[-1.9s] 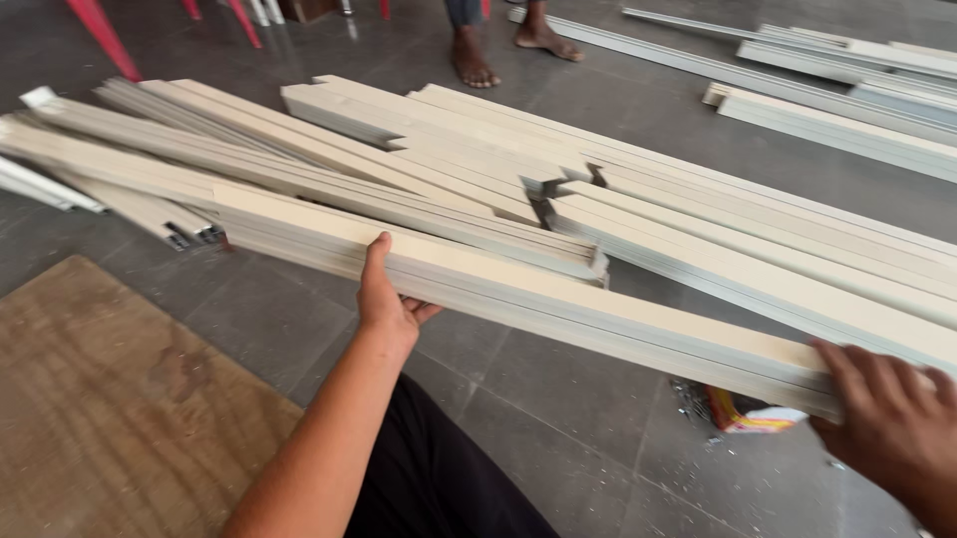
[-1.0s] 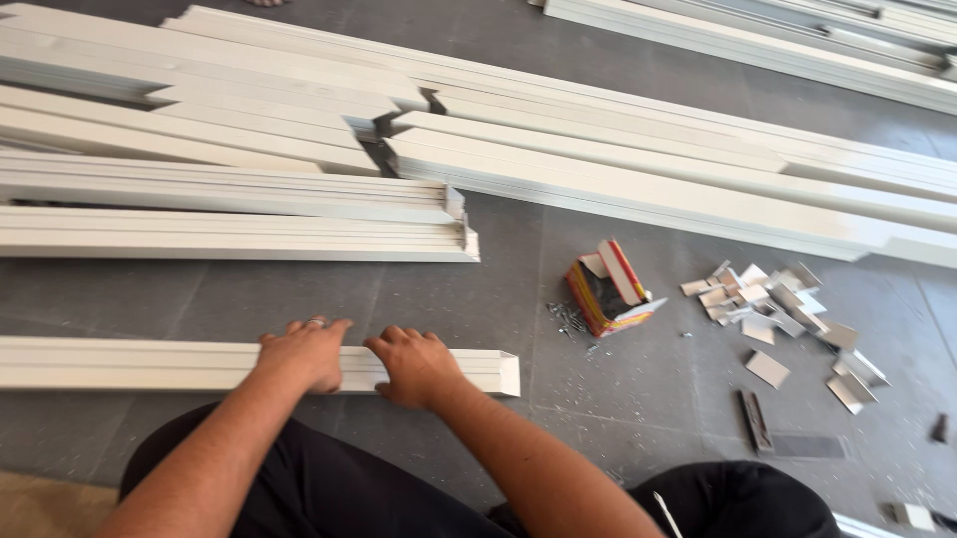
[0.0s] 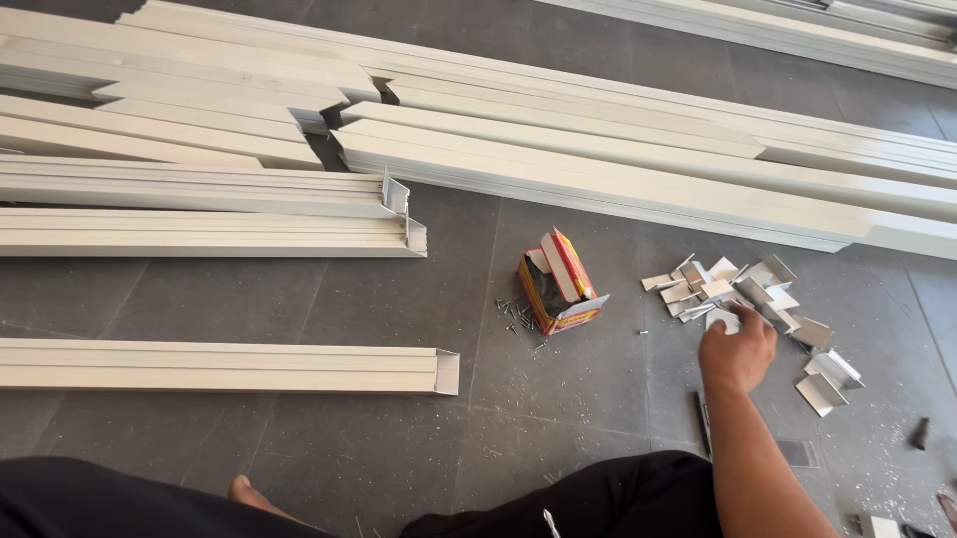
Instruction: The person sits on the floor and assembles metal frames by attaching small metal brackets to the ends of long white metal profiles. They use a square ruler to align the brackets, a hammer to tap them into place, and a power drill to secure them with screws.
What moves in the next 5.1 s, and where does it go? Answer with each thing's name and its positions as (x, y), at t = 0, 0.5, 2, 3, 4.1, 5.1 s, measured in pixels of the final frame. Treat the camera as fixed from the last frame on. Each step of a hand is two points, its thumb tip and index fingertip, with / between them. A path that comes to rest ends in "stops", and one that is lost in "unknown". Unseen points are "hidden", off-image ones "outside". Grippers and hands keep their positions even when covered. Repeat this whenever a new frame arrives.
small L-shaped metal bracket: (691, 355) (695, 358) (493, 385) (467, 345) (483, 359) (468, 354)
left hand: (341, 433)/(319, 397) (334, 434)/(317, 407) (412, 380)/(409, 324) (421, 380)/(420, 324) (446, 395)/(443, 334) (462, 354)/(459, 357)
right hand: (720, 322)/(733, 308) (704, 355)/(732, 346) (488, 407)/(509, 392) (470, 350)/(478, 342) (492, 347)/(495, 349) (487, 327)/(483, 332)

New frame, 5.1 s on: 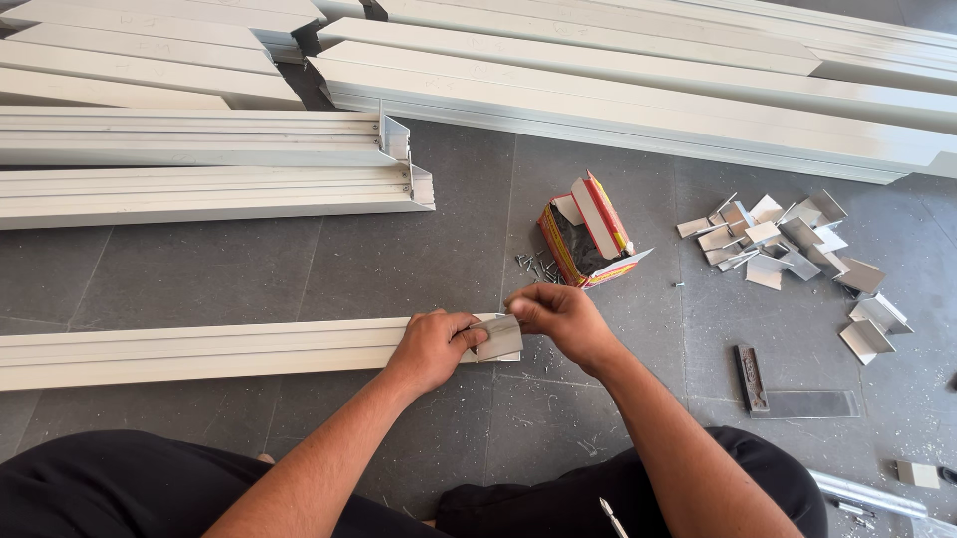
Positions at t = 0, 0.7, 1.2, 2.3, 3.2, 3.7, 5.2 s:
small L-shaped metal bracket: (498, 336) (491, 335) (488, 351) (490, 328) (473, 315) (514, 334) (503, 331)
dark metal try square: (778, 398) (778, 398) (778, 398) (778, 398) (778, 398) (778, 398) (756, 385)
left hand: (486, 332)/(479, 334) (472, 349)/(468, 334) (466, 370)/(454, 373) (460, 342)/(463, 339) (471, 340)/(473, 331) (495, 378)/(482, 296) (510, 361)/(489, 306)
right hand: (515, 304)/(509, 308) (513, 330)/(519, 327) (508, 343)/(516, 342) (510, 318)/(512, 318) (524, 312)/(518, 290) (530, 332)/(532, 312) (740, 363)/(779, 385)

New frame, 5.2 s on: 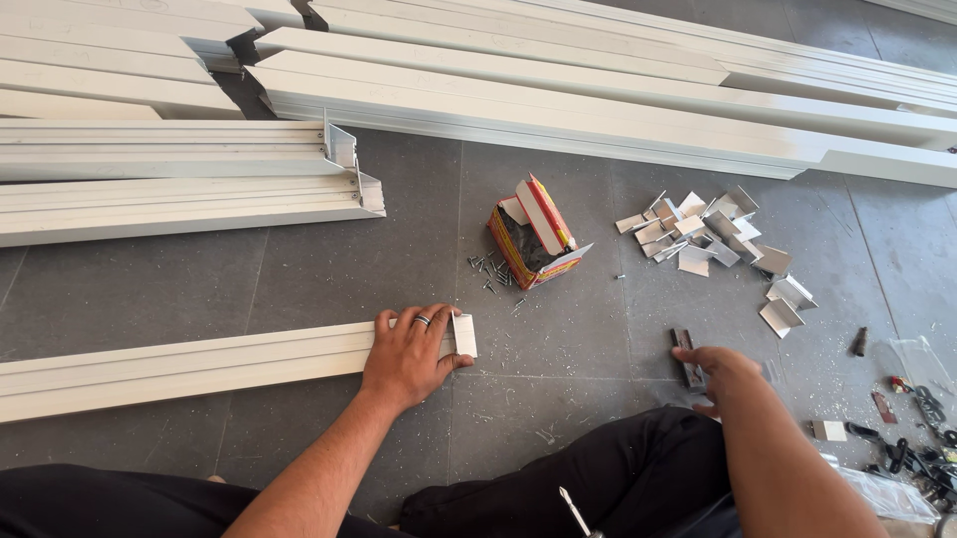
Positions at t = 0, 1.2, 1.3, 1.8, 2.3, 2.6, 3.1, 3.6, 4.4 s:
dark metal try square: (695, 369) (576, 317) (549, 319) (502, 328) (496, 338) (494, 328) (500, 322) stops
right hand: (680, 350)/(715, 368) (567, 339)/(564, 323) (542, 336)/(539, 324) (501, 342)/(494, 318) (477, 348)/(469, 334) (474, 347)/(469, 332) (489, 342)/(486, 327) stops

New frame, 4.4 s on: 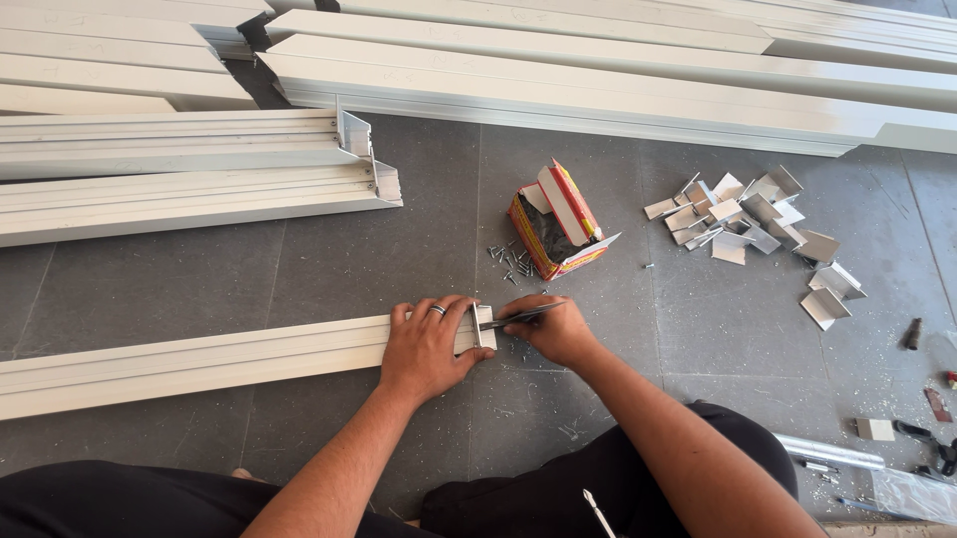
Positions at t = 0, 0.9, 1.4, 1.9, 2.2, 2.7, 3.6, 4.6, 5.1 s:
dark metal try square: (522, 315) (502, 318) (536, 325) (714, 341) (720, 331) stops
right hand: (508, 332)/(503, 315) (499, 340)/(500, 326) (552, 324)/(554, 318) (747, 312)/(799, 320) (544, 301)/(535, 296) (470, 315)/(471, 327) (505, 285)/(482, 317) (484, 311)/(475, 317) (531, 297)/(531, 270)

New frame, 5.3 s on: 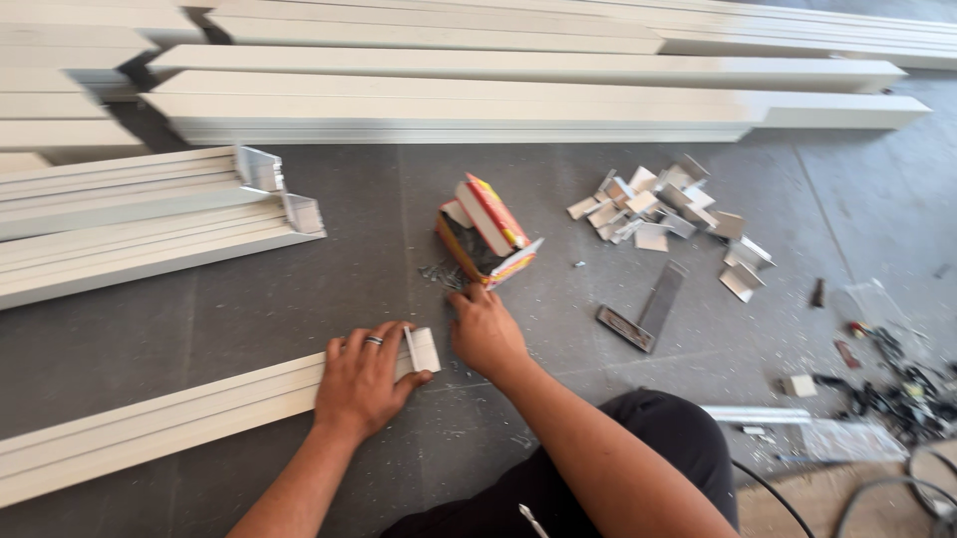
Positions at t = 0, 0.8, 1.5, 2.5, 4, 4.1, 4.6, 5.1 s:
right hand: (453, 324)/(449, 293) (449, 405)/(447, 361) (466, 373)/(465, 364) (481, 514)/(459, 514) (526, 479)/(513, 478) (525, 480)/(509, 479) (521, 484)/(473, 470) outside/(708, 510)

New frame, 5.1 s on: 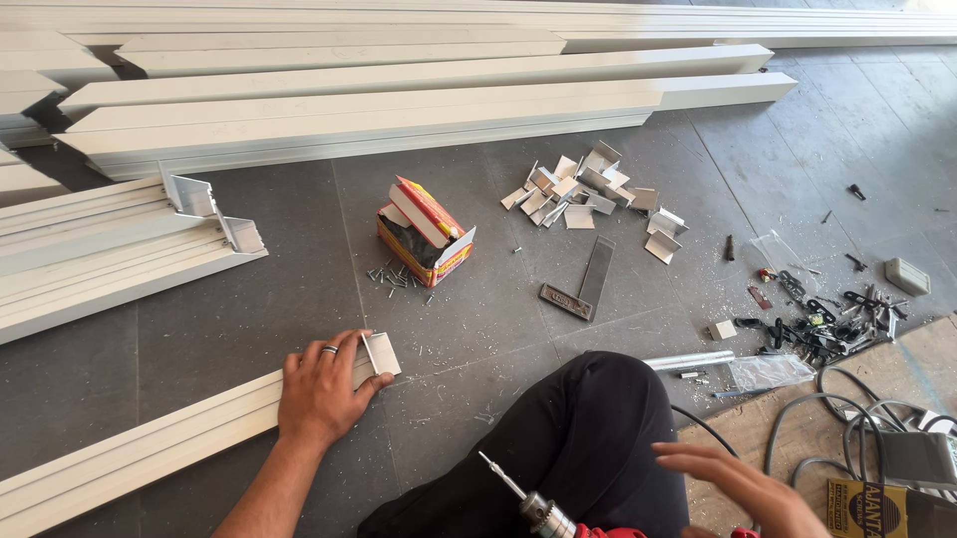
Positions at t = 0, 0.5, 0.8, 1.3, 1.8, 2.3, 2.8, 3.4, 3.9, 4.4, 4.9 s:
red power drill: (583, 529) (563, 537) (563, 531) (587, 454) (477, 396) (450, 385) (409, 389) (264, 366) (246, 370) (246, 373) (229, 372)
small metal screw: (483, 456) (485, 446) (478, 428) (445, 364) (373, 318) (370, 315) (355, 343) hidden hidden hidden hidden
right hand: (677, 521)/(655, 449) (658, 527)/(635, 466) (649, 499)/(630, 433) (664, 459)/(648, 379) (584, 422)/(570, 339) (566, 408)/(556, 331) (532, 387)/(524, 317) (384, 368)/(385, 301) (381, 367)/(381, 303) (372, 384)/(374, 309) (381, 388)/(365, 317)

